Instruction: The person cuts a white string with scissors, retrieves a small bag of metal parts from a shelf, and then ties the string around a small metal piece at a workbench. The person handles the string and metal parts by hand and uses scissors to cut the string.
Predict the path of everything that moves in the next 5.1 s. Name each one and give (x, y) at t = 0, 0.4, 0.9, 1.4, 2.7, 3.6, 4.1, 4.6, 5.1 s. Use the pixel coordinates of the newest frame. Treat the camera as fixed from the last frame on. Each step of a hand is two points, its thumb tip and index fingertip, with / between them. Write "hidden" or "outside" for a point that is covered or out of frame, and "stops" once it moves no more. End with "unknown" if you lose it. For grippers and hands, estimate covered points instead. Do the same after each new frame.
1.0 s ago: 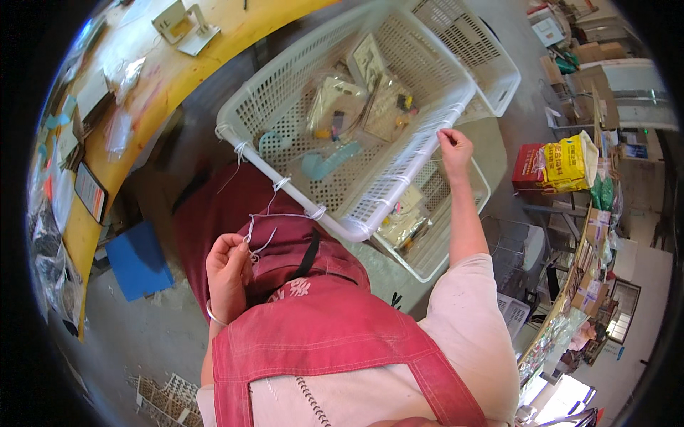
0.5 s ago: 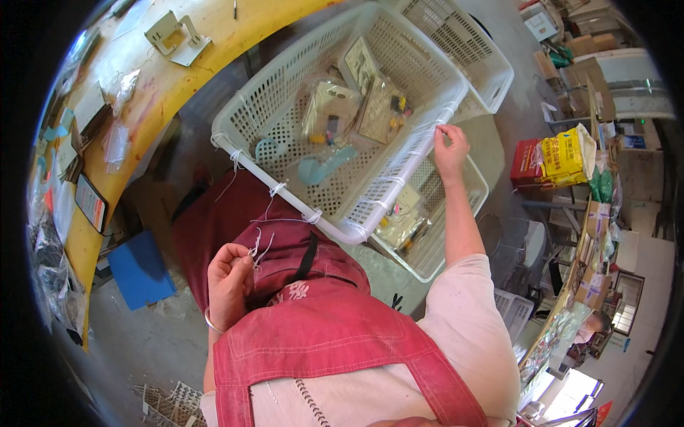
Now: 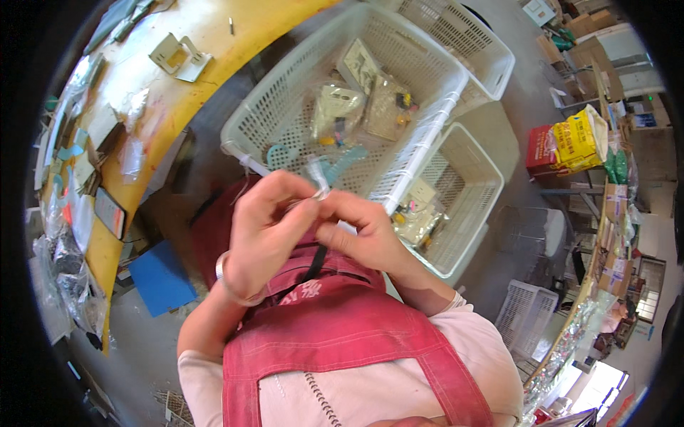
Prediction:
white string: (320, 187) (352, 169) (350, 166) (371, 163) (318, 184) (348, 207) (357, 245) (408, 271) (448, 258)
left hand: (311, 203)/(311, 199) (338, 185)/(339, 183) (343, 176)/(342, 179) (330, 173)/(327, 179) (329, 191)/(327, 196) (334, 206)/(331, 208) (326, 247)/(324, 250) (370, 292)/(364, 288) (423, 261)/(416, 260)
right hand: (324, 229)/(314, 208) (350, 181)/(343, 174) (359, 174)/(348, 168) (436, 156)/(430, 149) (465, 134)/(462, 129) (373, 205)/(364, 209) (398, 255)/(393, 255) (461, 287)/(452, 283) (486, 273)/(479, 273)

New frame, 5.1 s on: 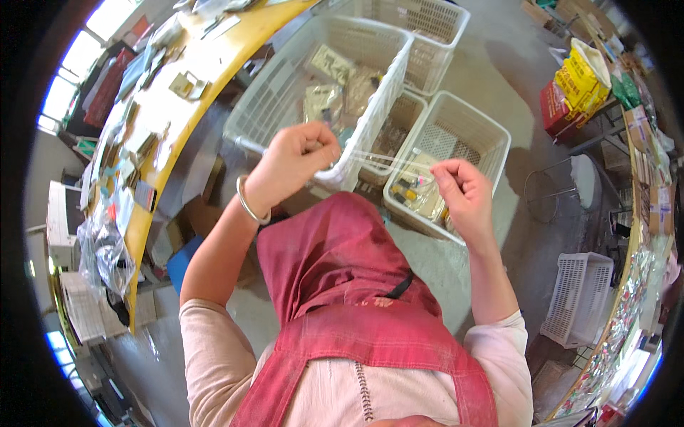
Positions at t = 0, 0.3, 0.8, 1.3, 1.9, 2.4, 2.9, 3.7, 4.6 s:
white string: (389, 163) (414, 134) (398, 72) (398, 77) (397, 75) (396, 80) (394, 88) hidden hidden
left hand: (337, 151)/(334, 155) (376, 116)/(371, 118) (368, 60)/(366, 63) (371, 67)/(370, 70) (371, 66)/(373, 68) (371, 78)/(377, 70) (378, 93)/(386, 84) (464, 71)/(461, 61) (383, 161)/(380, 158)
right hand: (439, 170)/(433, 175) (458, 140)/(453, 141) (425, 70)/(425, 71) (420, 75)/(421, 74) (421, 67)/(418, 70) (415, 78)/(417, 75) (408, 100)/(412, 91) (444, 238)/(447, 244) (448, 237)/(450, 237)

